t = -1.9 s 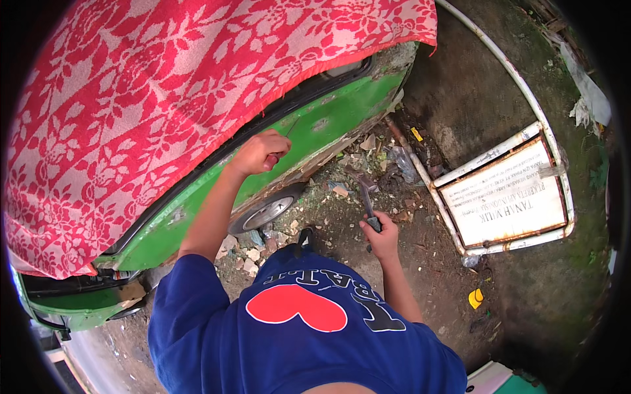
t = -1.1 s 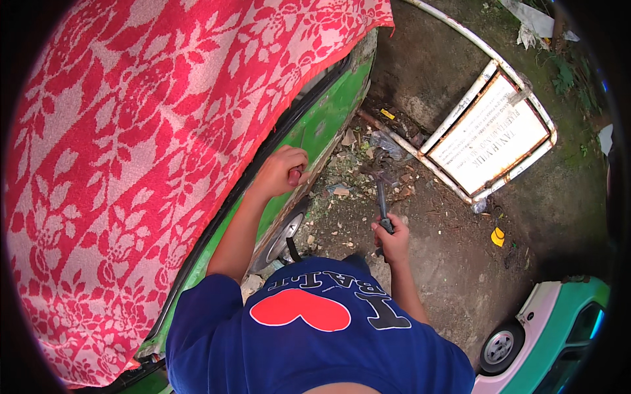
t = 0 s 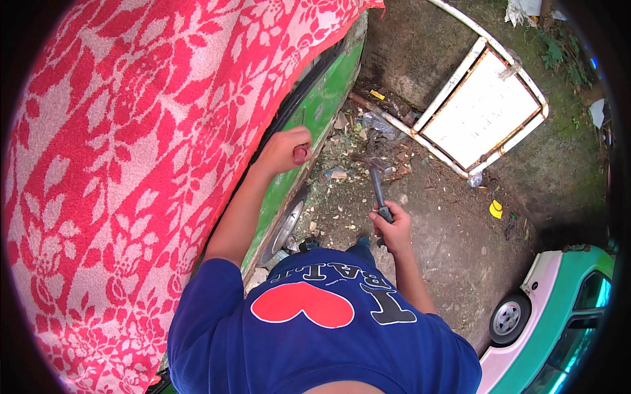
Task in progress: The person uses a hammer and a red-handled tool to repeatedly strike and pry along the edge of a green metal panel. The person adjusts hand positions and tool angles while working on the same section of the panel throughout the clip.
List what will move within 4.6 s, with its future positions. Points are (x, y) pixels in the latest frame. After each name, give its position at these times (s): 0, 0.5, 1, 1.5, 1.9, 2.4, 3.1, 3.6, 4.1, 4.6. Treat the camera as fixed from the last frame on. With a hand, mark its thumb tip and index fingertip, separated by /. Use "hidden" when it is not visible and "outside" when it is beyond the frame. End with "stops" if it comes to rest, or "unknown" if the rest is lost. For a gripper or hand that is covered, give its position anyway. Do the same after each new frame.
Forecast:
red-handled screwdriver: (300, 151) (317, 157) (320, 153) (315, 147) (315, 142) (322, 146) (327, 149) stops
metal hammer with dark grip: (379, 193) (382, 193) (383, 194) (376, 197) (352, 192) (358, 192) (362, 198) stops
left hand: (306, 150)/(303, 145) (326, 154)/(316, 153) (332, 153)/(319, 149) (323, 149)/(316, 143) (324, 145)/(316, 141) (330, 150)/(323, 145) (334, 150)/(326, 147) (335, 145)/(326, 143) stops
right hand: (370, 215)/(375, 208) (373, 215)/(377, 207) (374, 217)/(378, 209) (374, 215)/(373, 212) (359, 211)/(361, 206) (363, 207)/(364, 203) (367, 210)/(367, 205) (373, 206)/(373, 201) (370, 202)/(371, 199) (370, 207)/(369, 204)

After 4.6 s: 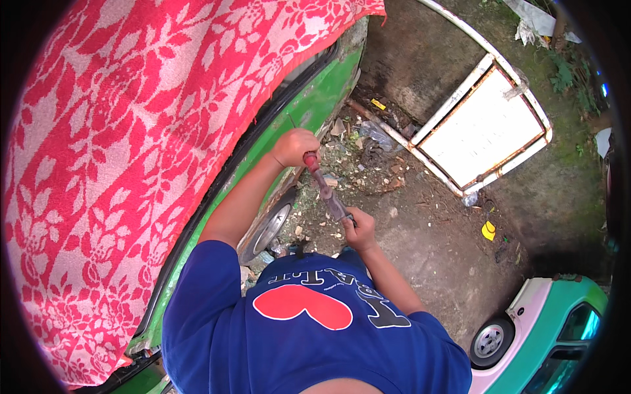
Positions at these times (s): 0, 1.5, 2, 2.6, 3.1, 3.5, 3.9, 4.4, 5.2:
red-handled screwdriver: (310, 158) (301, 169) (303, 168) (305, 155) (304, 154) (310, 148) (315, 152) (340, 134) (343, 109)
metal hammer with dark grip: (338, 207) (329, 214) (338, 213) (334, 197) (324, 204) (344, 207) (374, 204) (385, 184) (401, 160)
left hand: (316, 155)/(306, 152) (309, 168)/(302, 163) (311, 168)/(303, 162) (314, 158)/(304, 151) (311, 155)/(303, 151) (317, 153)/(309, 147) (322, 153)/(314, 147) (346, 140)/(337, 130) (351, 114)/(341, 105)
right hand: (342, 221)/(343, 217) (334, 226)/(335, 222) (339, 226)/(341, 223) (339, 216)/(340, 214) (331, 215)/(335, 211) (341, 217)/(343, 213) (366, 216)/(363, 222) (380, 196)/(375, 205) (402, 172)/(398, 181)

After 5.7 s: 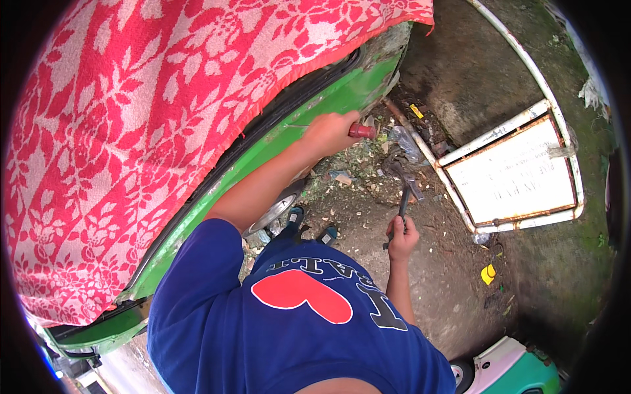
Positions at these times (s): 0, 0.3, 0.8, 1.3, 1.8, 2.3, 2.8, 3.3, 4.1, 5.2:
red-handled screwdriver: (353, 130) (355, 126) (357, 129) (357, 121) (359, 117) (357, 108) (361, 108) (360, 108) (359, 106) (356, 104)
metal hammer with dark grip: (403, 202) (405, 199) (399, 196) (404, 164) (410, 162) (406, 150) (414, 158) (415, 159) (425, 158) (414, 153)
left hand: (360, 138)/(349, 128) (360, 134)/(352, 123) (360, 137)/(354, 125) (361, 131)/(356, 121) (362, 126)/(357, 117) (361, 116)/(353, 107) (363, 115)/(355, 105) (363, 115)/(355, 105) (362, 113)/(353, 103) (360, 110)/(351, 100)
right hand: (398, 217)/(392, 223) (399, 214)/(392, 221) (393, 212)/(387, 218) (407, 177)/(400, 164) (417, 171)/(407, 160) (415, 155)/(405, 146) (415, 164)/(406, 154) (416, 166)/(406, 157) (419, 165)/(410, 153) (414, 162)/(404, 152)

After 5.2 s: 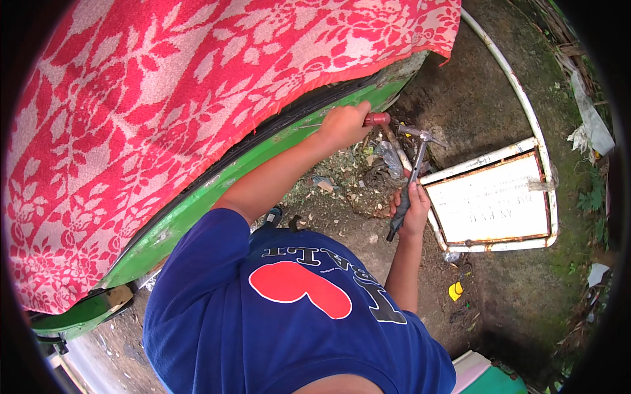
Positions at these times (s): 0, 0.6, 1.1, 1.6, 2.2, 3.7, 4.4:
red-handled screwdriver: (368, 119) (371, 126) (370, 129) (369, 131) (367, 131) (363, 147) (356, 152)
metal hammer with dark grip: (414, 173) (422, 173) (411, 179) (413, 184) (384, 183) (412, 195) hidden
left hand: (370, 126)/(363, 115) (369, 133)/(364, 122) (371, 136)/(365, 125) (370, 137)/(365, 126) (366, 141)/(363, 129) (364, 154)/(361, 141) (355, 159)/(354, 147)
right hand: (414, 182)/(404, 171) (414, 183)/(406, 170) (410, 190)/(401, 177) (414, 194)/(405, 182) (390, 194)/(382, 182) (413, 201)/(403, 191) unknown

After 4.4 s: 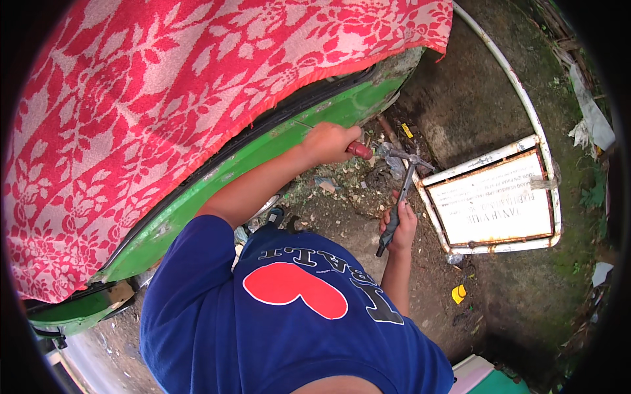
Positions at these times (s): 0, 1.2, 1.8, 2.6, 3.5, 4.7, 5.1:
red-handled screwdriver: (352, 147) (297, 146) (291, 137) (298, 139) (397, 124) (409, 80) (408, 83)
metal hammer with dark grip: hidden (401, 216) (404, 211) (407, 219) (447, 180) (468, 146) (464, 144)
left hand: (351, 153)/(349, 141) (304, 147)/(295, 126) (293, 140)/(288, 121) (303, 139)/(301, 132) (409, 121)/(397, 117) (417, 79)/(406, 79) (414, 88)/(405, 83)

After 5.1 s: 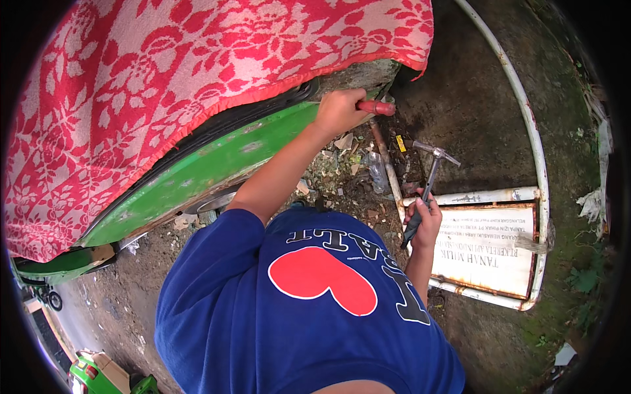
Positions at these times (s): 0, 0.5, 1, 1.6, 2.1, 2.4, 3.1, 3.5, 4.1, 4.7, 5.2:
red-handled screwdriver: (364, 105) (361, 114) (365, 111) (344, 98) (353, 116) (356, 115) (357, 104) (362, 101) (370, 99) (376, 121) (368, 119)
metal hammer with dark grip: (427, 189) (422, 188) (420, 175) (445, 148) (417, 150) (418, 151) (431, 156) (444, 159) (426, 151) (438, 167) (428, 164)
left hand: (370, 112)/(360, 105) (360, 118)/(355, 112) (363, 113)/(360, 108) (350, 106)/(349, 103) (361, 108)/(348, 113) (363, 109)/(352, 111) (361, 107)/(359, 99) (361, 104)/(360, 99) (369, 105)/(366, 102) (373, 125)/(368, 120) (366, 125)/(365, 118)
right hand: (418, 199)/(417, 189) (414, 197)/(413, 187) (414, 184)/(415, 170) (432, 159)/(445, 136) (410, 163)/(421, 139) (412, 165)/(421, 143) (427, 171)/(438, 147) (431, 169)/(442, 146) (425, 162)/(434, 143) (433, 172)/(442, 156) (423, 174)/(430, 157)

